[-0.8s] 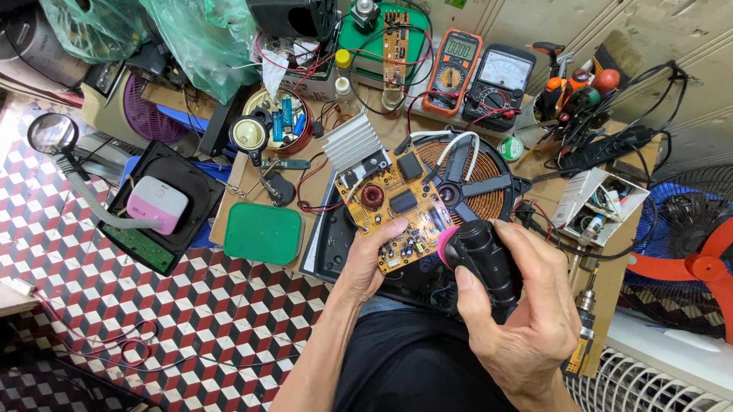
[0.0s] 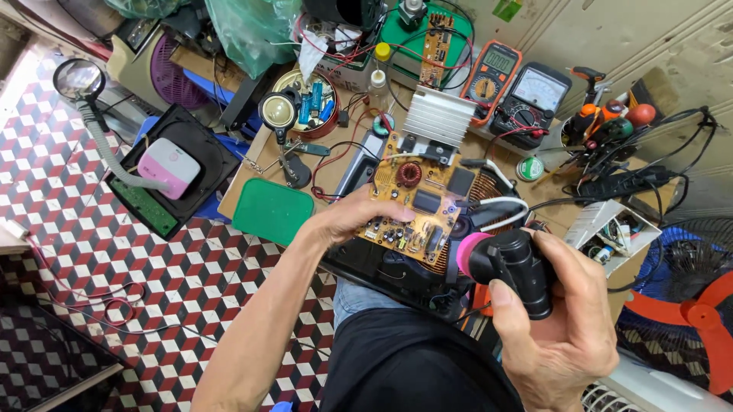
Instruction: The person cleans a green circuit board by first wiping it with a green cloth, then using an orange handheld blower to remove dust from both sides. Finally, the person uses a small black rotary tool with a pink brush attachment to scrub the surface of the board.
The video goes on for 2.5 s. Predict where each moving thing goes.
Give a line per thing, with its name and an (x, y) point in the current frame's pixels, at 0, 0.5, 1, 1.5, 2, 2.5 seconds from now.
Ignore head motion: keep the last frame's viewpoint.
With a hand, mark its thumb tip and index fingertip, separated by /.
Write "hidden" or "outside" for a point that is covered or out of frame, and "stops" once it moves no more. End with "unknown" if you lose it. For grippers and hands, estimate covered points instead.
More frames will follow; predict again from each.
yellow circuit board with heatsink: (420, 187) (428, 194) (432, 196) (435, 199) stops
black handheld tool with pink tip: (510, 268) (491, 272) (484, 275) stops
left hand: (407, 212)/(419, 197) (409, 221)/(424, 206) (413, 222)/(427, 212) (413, 221)/(428, 214) (416, 227)/(433, 216) (417, 224)/(434, 213)
right hand: (500, 279)/(545, 236) (486, 284)/(527, 240) (479, 283)/(517, 243) (479, 280)/(518, 248) (472, 279)/(511, 245) (475, 280)/(514, 240)

